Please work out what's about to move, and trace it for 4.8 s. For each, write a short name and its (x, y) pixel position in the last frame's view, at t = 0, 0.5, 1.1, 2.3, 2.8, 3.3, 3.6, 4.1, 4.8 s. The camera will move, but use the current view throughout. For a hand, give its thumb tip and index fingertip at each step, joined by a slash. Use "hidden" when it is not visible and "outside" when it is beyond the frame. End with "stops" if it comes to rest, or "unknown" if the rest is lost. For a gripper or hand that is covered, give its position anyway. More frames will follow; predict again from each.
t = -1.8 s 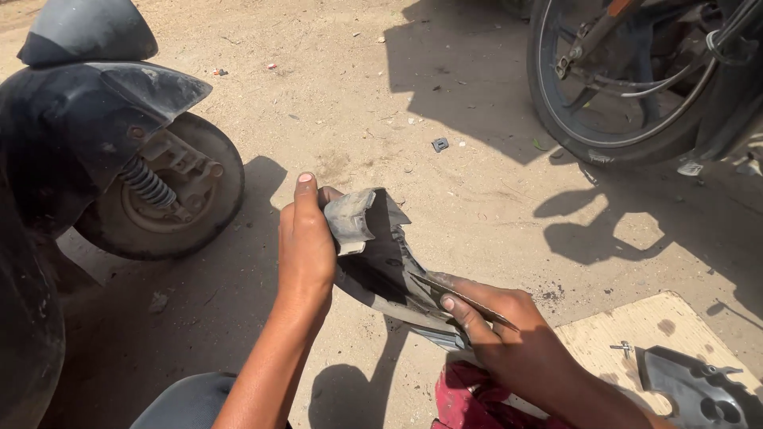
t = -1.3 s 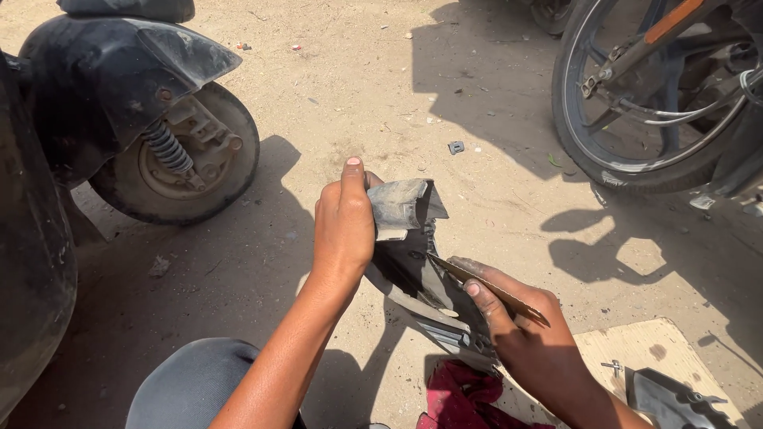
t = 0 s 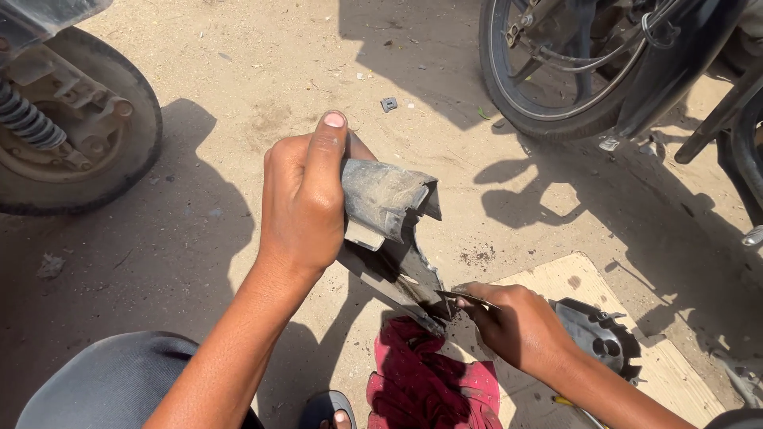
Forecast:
dusty grey plastic chain cover: (391, 248) (352, 184) outside hidden (134, 117) (198, 145) (245, 165) (415, 279) (434, 281)
flat yellow scraper blade: (465, 299) (526, 267) (527, 258) (562, 232) (615, 216) (616, 211) (616, 213) (580, 241) (524, 336)
left hand: (336, 115)/(370, 181) (221, 41)/(286, 104) outside unknown
right hand: (467, 304)/(460, 292) (530, 282)/(520, 265) (533, 273)/(527, 252) (562, 245)/(546, 229) (601, 231)/(589, 218) (603, 219)/(599, 210) (600, 226)/(593, 211) (564, 250)/(560, 237) (524, 354)/(523, 349)

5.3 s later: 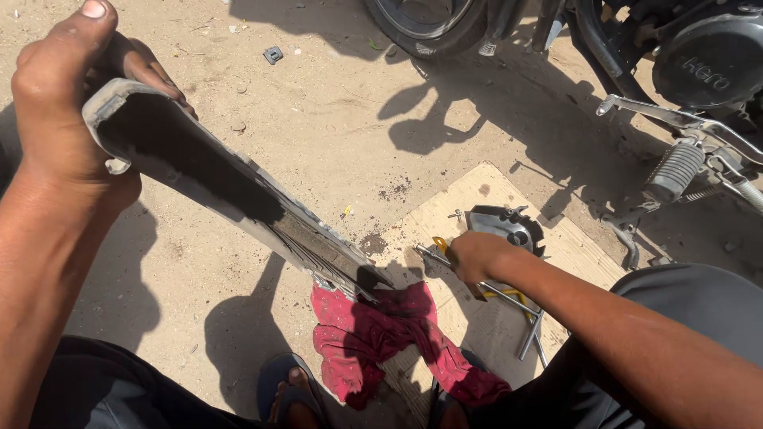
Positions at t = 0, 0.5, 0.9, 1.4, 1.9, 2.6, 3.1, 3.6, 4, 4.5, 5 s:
dusty grey plastic chain cover: (250, 203) (256, 155) (276, 192) (252, 196) (264, 198) (274, 195) (277, 205) (274, 204) (273, 186) (294, 183) (292, 175)
flat yellow scraper blade: (445, 249) (458, 308) (462, 313) (467, 319) stops
red cloth rag: (381, 334) (381, 334) (382, 309) (387, 302) (352, 296) (350, 296) (358, 295) (370, 323) (347, 289) (357, 314) (373, 310)
left hand: (70, 30)/(147, 99) outside outside/(239, 78) (187, 55)/(231, 117) (175, 55)/(216, 112) (180, 51)/(220, 104) (175, 57)/(216, 105) (157, 41)/(202, 90) (168, 40)/(210, 93) (175, 49)/(217, 111) (173, 41)/(216, 103)
right hand: (457, 268)/(462, 262) (449, 345)/(457, 336) (431, 283)/(416, 275) (272, 261)/(276, 239) (352, 274)/(348, 279) (334, 307)/(330, 267) (356, 321)/(343, 273) (397, 310)/(380, 280) (358, 286)/(330, 239) (354, 262)/(349, 253) (346, 277)/(330, 234)

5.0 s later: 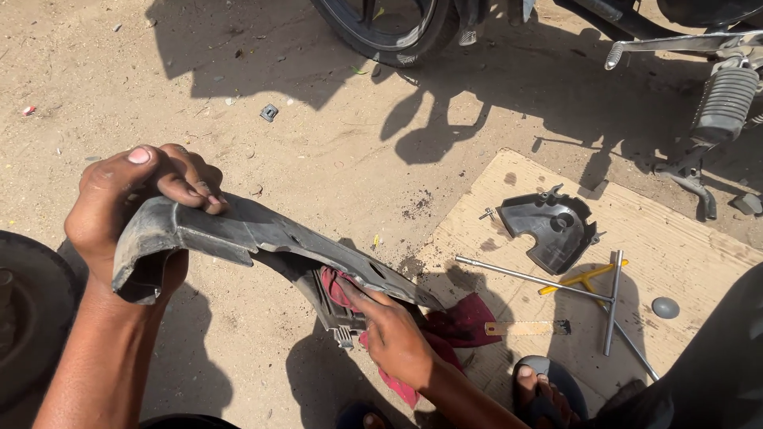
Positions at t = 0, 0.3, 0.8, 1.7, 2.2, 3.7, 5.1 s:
dusty grey plastic chain cover: (280, 248) (270, 255) (258, 259) (276, 261) (277, 271) hidden (165, 333)
flat yellow scraper blade: (526, 328) (526, 328) (526, 328) (526, 328) (526, 328) (477, 325) (384, 251)
red cloth rag: (411, 346) (394, 354) (386, 357) (388, 371) (392, 371) (419, 379) (419, 379)
left hand: (141, 166)/(193, 206) (120, 179)/(172, 217) (106, 166)/(152, 196) (125, 142)/(183, 184) (141, 152)/(190, 191) unknown
right hand: (373, 320)/(347, 281) (391, 318)/(377, 294) (385, 346)/(357, 314) (401, 350)/(372, 304) (414, 346)/(396, 309) (492, 346)/(494, 337) (378, 250)/(380, 249)

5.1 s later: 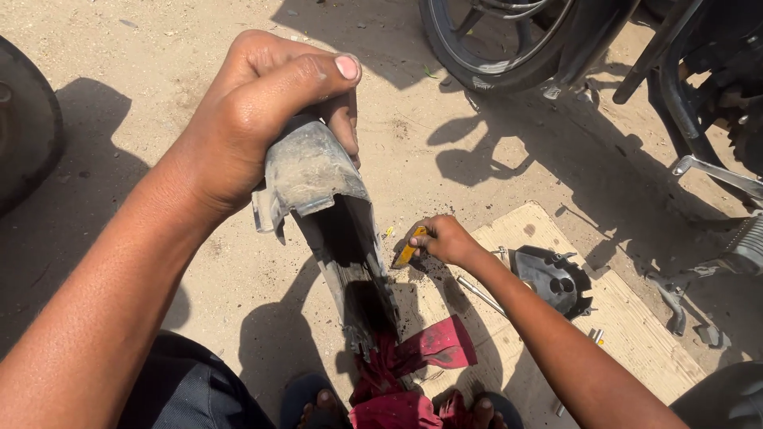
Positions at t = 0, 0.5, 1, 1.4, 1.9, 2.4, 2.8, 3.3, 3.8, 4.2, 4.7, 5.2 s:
dusty grey plastic chain cover: (340, 238) (331, 243) (331, 246) (328, 237) (326, 240) (324, 242) (320, 227) (314, 226) (312, 234) (322, 230) (352, 235) (354, 243)
flat yellow scraper blade: (410, 248) (419, 276) (423, 278) (443, 285) (447, 271) (450, 268) (444, 258) (410, 252) (408, 281) (420, 251) (431, 255) (479, 247)
silver T-handle socket wrench: (483, 298) (483, 298) (483, 298) (483, 298) (483, 298) (483, 298) (530, 399) (511, 324) stops
left hand: (346, 76)/(351, 144) (332, 75)/(339, 141) (339, 78)/(344, 147) (334, 77)/(342, 141) (330, 71)/(339, 138) (327, 72)/(340, 139) (320, 68)/(334, 131) (313, 62)/(325, 120) (302, 66)/(322, 127) (322, 64)/(334, 128) (372, 72)/(373, 131) (389, 76)/(384, 141)
right hand: (411, 244)/(410, 245) (423, 257)/(420, 256) (431, 265)/(431, 263) (445, 269)/(452, 263) (459, 259)/(458, 252) (470, 255)/(458, 248) (463, 253)/(458, 249) (426, 271)/(423, 259) (422, 264)/(427, 258) (427, 259)/(427, 246) (454, 259)/(448, 244) (493, 257)/(486, 248)

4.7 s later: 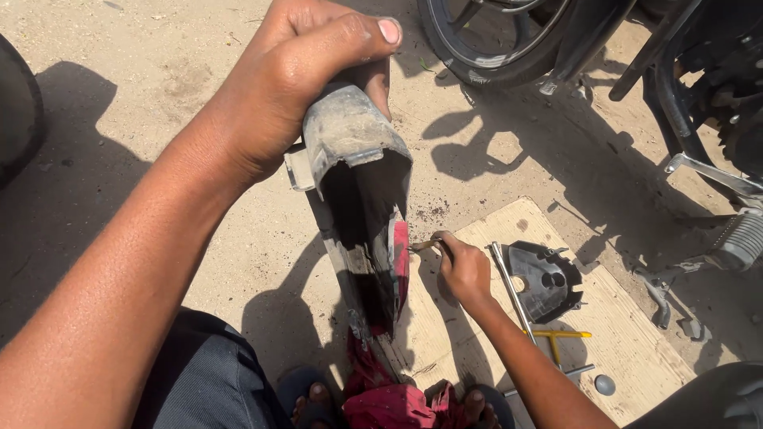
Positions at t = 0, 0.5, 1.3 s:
dusty grey plastic chain cover: (361, 220) (364, 229) (301, 183)
flat yellow scraper blade: (426, 245) (472, 239) (524, 344)
left hand: (391, 47)/(385, 112) (410, 51)/(397, 123) outside/(305, 37)
right hand: (446, 250)/(441, 235) (485, 249)/(477, 240) (417, 319)/(418, 299)

